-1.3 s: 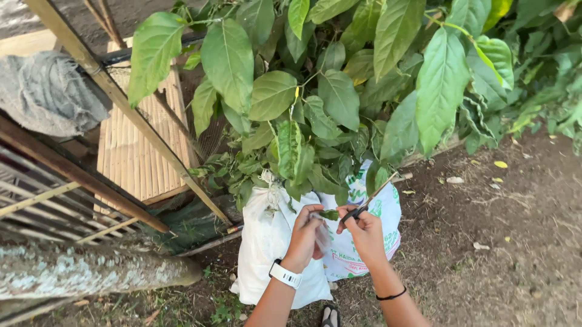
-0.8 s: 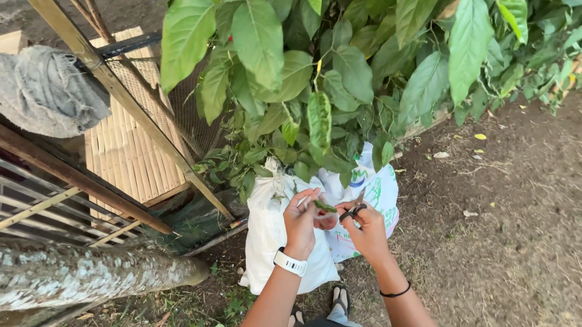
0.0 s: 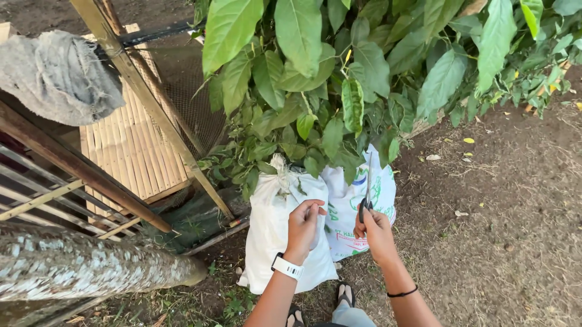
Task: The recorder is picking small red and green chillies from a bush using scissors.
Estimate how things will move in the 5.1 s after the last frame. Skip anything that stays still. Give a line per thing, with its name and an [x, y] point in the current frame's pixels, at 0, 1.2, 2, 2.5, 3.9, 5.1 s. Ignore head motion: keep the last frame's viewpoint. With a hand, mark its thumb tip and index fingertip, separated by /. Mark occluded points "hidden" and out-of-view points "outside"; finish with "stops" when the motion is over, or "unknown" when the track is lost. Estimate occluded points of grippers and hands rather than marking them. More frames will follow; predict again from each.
black-handled scissors: [367, 200] [379, 161] [369, 153] [368, 153] [367, 177] [406, 184]
small clear plastic bag of chillies: [314, 232] [349, 193] [348, 192] [346, 188] [347, 193] [357, 224]
left hand: [315, 206]/[323, 205] [337, 166]/[341, 166] [334, 166]/[338, 167] [332, 165]/[337, 166] [337, 167]/[340, 168] [367, 204]/[367, 198]
right hand: [363, 208]/[362, 225] [396, 154]/[403, 175] [376, 147]/[392, 162] [374, 150]/[391, 159] [367, 173]/[378, 189] [391, 193]/[384, 193]

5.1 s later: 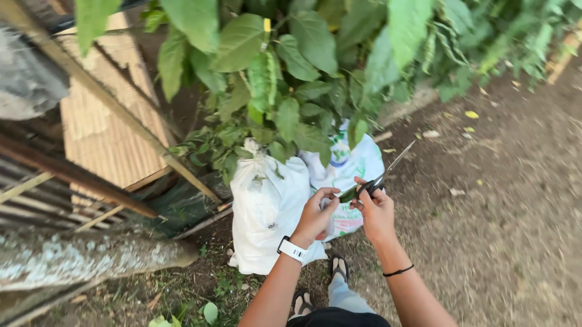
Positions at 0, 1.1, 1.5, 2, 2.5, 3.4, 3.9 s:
black-handled scissors: [379, 180] [477, 238] [492, 256] [552, 274] outside [574, 176] outside
small clear plastic bag of chillies: [326, 221] [403, 269] [461, 273] [517, 274] [556, 256] [539, 186] [575, 150]
left hand: [337, 201]/[339, 194] [409, 247]/[411, 245] [471, 259]/[470, 252] [522, 270]/[528, 261] [546, 248]/[564, 252] [534, 181]/[532, 171] [573, 143]/[572, 137]
right hand: [363, 190]/[356, 190] [459, 245]/[448, 238] [478, 267]/[468, 265] [533, 283]/[523, 284] [572, 258]/[559, 254] [567, 178]/[552, 175] outside/[578, 142]

